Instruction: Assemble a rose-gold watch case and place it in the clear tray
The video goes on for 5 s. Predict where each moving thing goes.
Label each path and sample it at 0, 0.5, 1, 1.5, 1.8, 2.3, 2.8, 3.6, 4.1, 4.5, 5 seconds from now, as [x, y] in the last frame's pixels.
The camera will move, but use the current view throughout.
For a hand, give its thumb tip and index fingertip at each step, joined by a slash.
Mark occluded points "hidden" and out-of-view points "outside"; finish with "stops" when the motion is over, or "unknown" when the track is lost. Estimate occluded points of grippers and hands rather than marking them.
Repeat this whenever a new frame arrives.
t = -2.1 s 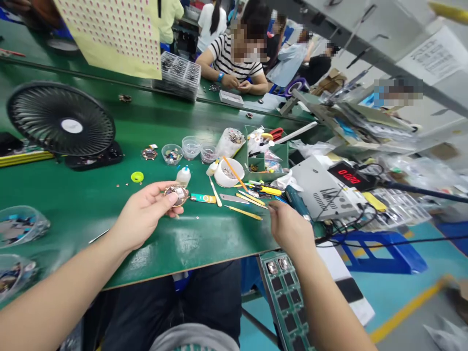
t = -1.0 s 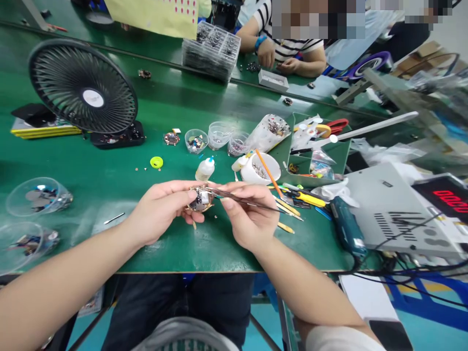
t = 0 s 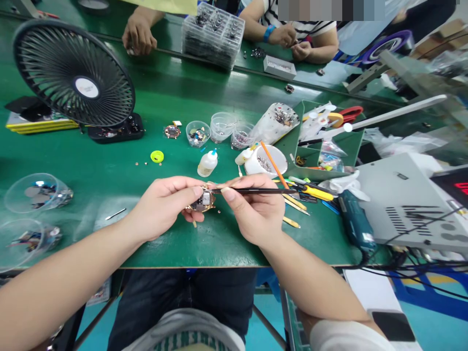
black tweezers: [254, 190] [254, 203] [251, 208] [253, 204] [252, 202] [255, 199] [255, 200] [254, 210] [254, 217] [267, 210] [230, 221]
left hand: [215, 190]/[213, 189] [214, 194]/[208, 191] [217, 190]/[206, 195] [217, 189]/[207, 194] [216, 189]/[207, 192] [215, 188]/[207, 193] [216, 193]/[207, 193] [215, 194]/[206, 193] [213, 190]/[204, 195] stops
right hand: [223, 192]/[235, 188] [218, 200]/[229, 197] [214, 205]/[226, 204] [219, 202]/[232, 202] [223, 201]/[235, 199] [222, 197]/[235, 197] [219, 198]/[231, 196] [217, 205]/[222, 204] [216, 208]/[221, 208] [228, 205]/[234, 200] [195, 223]/[203, 184]

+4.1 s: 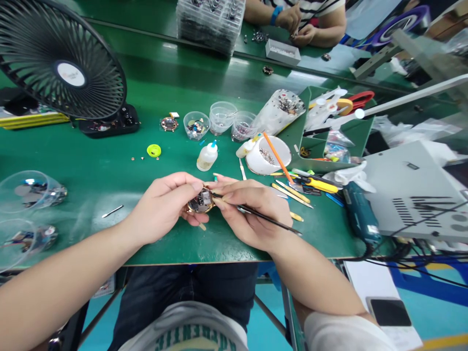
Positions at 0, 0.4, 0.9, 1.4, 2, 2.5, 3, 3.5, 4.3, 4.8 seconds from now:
rose-gold watch case: [202, 200] [201, 201] [205, 199] [204, 202] [199, 206] [202, 202] [204, 207] [206, 207] [214, 212] [214, 210]
black tweezers: [257, 214] [272, 206] [231, 217] [229, 220] [224, 224] [229, 220] [229, 222] [230, 224] [231, 225] [227, 222]
left hand: [214, 185]/[204, 190] [213, 182]/[205, 193] [215, 190]/[206, 192] [212, 197]/[206, 196] [208, 201]/[198, 199] [218, 204]/[213, 187] [219, 209]/[209, 183] [220, 209]/[210, 183] [219, 221]/[206, 215] [218, 220]/[207, 213]
right hand: [217, 204]/[222, 204] [230, 200]/[237, 196] [195, 220]/[202, 179] [195, 224]/[200, 180] [192, 228]/[196, 189] [194, 227]/[203, 185] [194, 231]/[204, 196] [195, 231]/[205, 196] [193, 243]/[205, 201] [192, 239]/[205, 201]

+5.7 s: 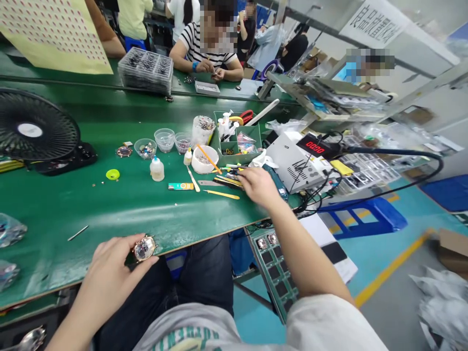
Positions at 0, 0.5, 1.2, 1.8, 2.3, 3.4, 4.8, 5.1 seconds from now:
yellow and black screwdriver: [240, 171] [252, 172] [200, 232] [184, 232] [180, 229] [181, 233] [176, 244] [176, 244]
right hand: [239, 178]/[234, 175] [257, 176]/[256, 172] [205, 236]/[202, 229] [193, 233]/[180, 229] [193, 228]/[177, 225] [191, 234]/[178, 224] [183, 246]/[175, 237] [183, 245]/[174, 235]

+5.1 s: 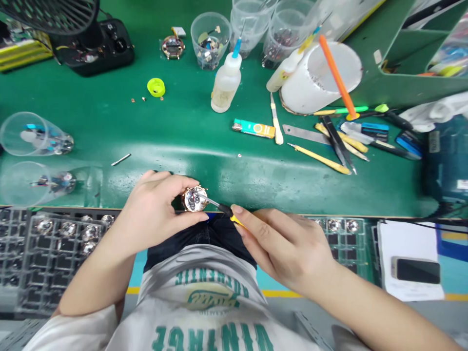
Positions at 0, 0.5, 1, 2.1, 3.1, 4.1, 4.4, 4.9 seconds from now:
rose-gold watch case: [195, 198] [195, 198] [195, 197] [195, 196] [192, 195] [228, 130] [218, 102] [227, 125]
yellow and black screwdriver: [237, 220] [238, 220] [239, 219] [237, 216] [230, 214] [420, 130] stops
left hand: [206, 211]/[196, 188] [205, 209]/[198, 188] [205, 210]/[197, 188] [199, 207]/[197, 189] [199, 205]/[193, 190] [234, 150]/[238, 100] [220, 118]/[223, 66] [226, 143]/[230, 110]
right hand: [245, 222]/[236, 207] [243, 223]/[235, 206] [244, 224]/[235, 205] [243, 219]/[232, 204] [240, 219]/[230, 203] [326, 165]/[326, 118] [201, 110]/[198, 94] [219, 132]/[210, 109]

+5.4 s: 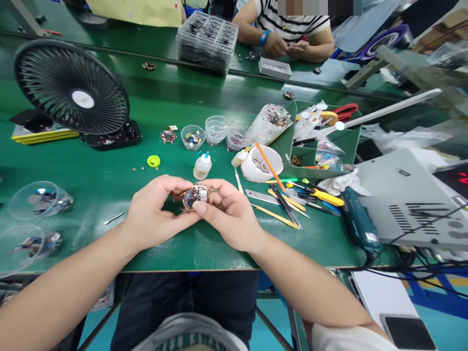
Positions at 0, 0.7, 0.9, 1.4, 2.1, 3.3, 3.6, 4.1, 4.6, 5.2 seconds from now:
rose-gold watch case: [195, 198] [190, 206] [191, 207] [191, 208] [193, 207] [186, 225] [183, 250] stops
slim yellow craft knife: [275, 215] [275, 215] [275, 215] [275, 215] [275, 215] [266, 211] [263, 210] [222, 244] [203, 250] [201, 248]
left hand: [196, 206]/[190, 188] [201, 216]/[196, 193] [200, 216]/[195, 192] [202, 222]/[196, 193] [194, 200]/[191, 201] [191, 224]/[189, 212] [188, 265]/[184, 238] [192, 263]/[184, 240] [193, 263]/[184, 242] [193, 266]/[184, 246]
right hand: [193, 207]/[195, 189] [188, 217]/[194, 205] [189, 217]/[194, 204] [190, 216]/[194, 205] [192, 209]/[187, 190] [238, 221]/[238, 211] [277, 220]/[270, 213] [229, 255]/[220, 241] [213, 260]/[201, 244] [213, 258]/[197, 244]

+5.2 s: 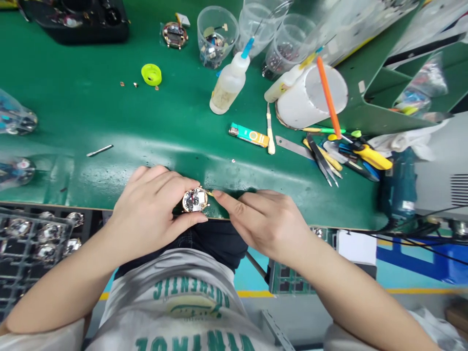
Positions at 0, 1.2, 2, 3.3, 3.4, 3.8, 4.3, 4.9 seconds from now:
rose-gold watch case: [195, 200] [195, 200] [203, 117] [204, 140] stops
slim yellow craft knife: [215, 197] [214, 195] [300, 161] stops
left hand: [206, 214]/[195, 193] [203, 210]/[197, 192] [230, 148]/[216, 104] [221, 158]/[215, 125] [221, 158]/[214, 126] [225, 157]/[213, 132] [225, 160]/[216, 128] [220, 163]/[215, 126]
right hand: [230, 208]/[212, 193] [234, 204]/[215, 193] [203, 145]/[185, 126] [206, 149]/[187, 143] [207, 149]/[188, 144] stops

